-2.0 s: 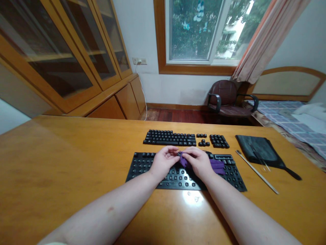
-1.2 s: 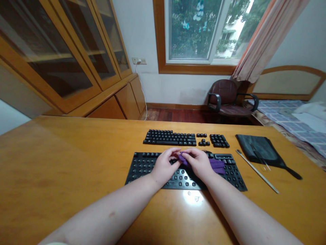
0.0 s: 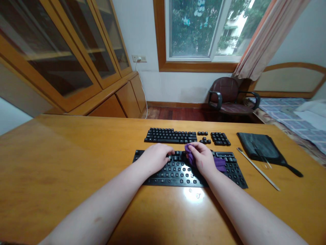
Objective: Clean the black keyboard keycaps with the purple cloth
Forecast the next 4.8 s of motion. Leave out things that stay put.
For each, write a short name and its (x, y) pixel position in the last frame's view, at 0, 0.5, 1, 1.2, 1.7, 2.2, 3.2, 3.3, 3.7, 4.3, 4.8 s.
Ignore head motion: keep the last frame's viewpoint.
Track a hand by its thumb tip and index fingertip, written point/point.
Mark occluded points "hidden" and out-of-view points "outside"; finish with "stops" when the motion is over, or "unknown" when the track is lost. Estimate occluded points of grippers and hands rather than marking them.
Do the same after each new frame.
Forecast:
black keycap: (172, 129) (172, 129) (172, 129) (172, 129) (172, 129) (172, 129) (178, 139) (179, 140) (181, 144) (180, 151) (180, 152)
left hand: (168, 158)/(174, 155) (170, 160)/(173, 158) (170, 159)/(173, 156) (170, 158)/(173, 156) (172, 161)/(172, 163) (173, 161)/(174, 159) (174, 129)/(174, 128) (175, 127)/(175, 126) (181, 146)/(182, 141) (181, 154)/(180, 150) (180, 153)/(179, 150)
right hand: (189, 146)/(188, 146) (189, 147)/(187, 146) (188, 147)/(187, 147) (188, 147)/(187, 147) (188, 147)/(187, 146) (188, 147)/(187, 147) (187, 147)/(186, 148) (187, 147)/(186, 147) (192, 144)/(190, 143) (185, 150)/(181, 147) (182, 153)/(181, 149)

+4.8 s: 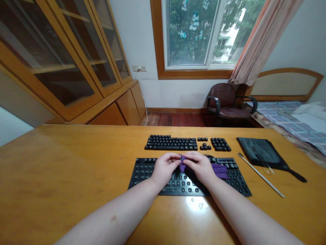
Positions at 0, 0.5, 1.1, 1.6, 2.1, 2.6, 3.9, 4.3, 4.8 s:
left hand: (181, 161)/(180, 158) (182, 162)/(181, 159) (182, 162)/(182, 159) (181, 160)/(180, 155) (181, 161)/(184, 155) (180, 160)/(180, 151) (182, 166)/(185, 157) (182, 166)/(185, 158) (178, 161)/(182, 155)

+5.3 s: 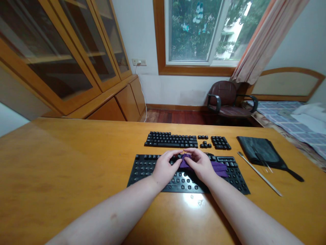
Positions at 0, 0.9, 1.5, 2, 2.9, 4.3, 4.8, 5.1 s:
black keycap: (181, 157) (167, 162) (167, 162) hidden hidden hidden hidden hidden
black keycap: (169, 133) (169, 133) (169, 133) (169, 133) (169, 133) (180, 156) stops
left hand: (180, 159)/(182, 152) (164, 164)/(169, 161) (165, 164)/(169, 161) (168, 166)/(170, 167) (170, 152)/(169, 152) (179, 157)/(180, 154) (181, 159)/(182, 153) (181, 158)/(180, 157)

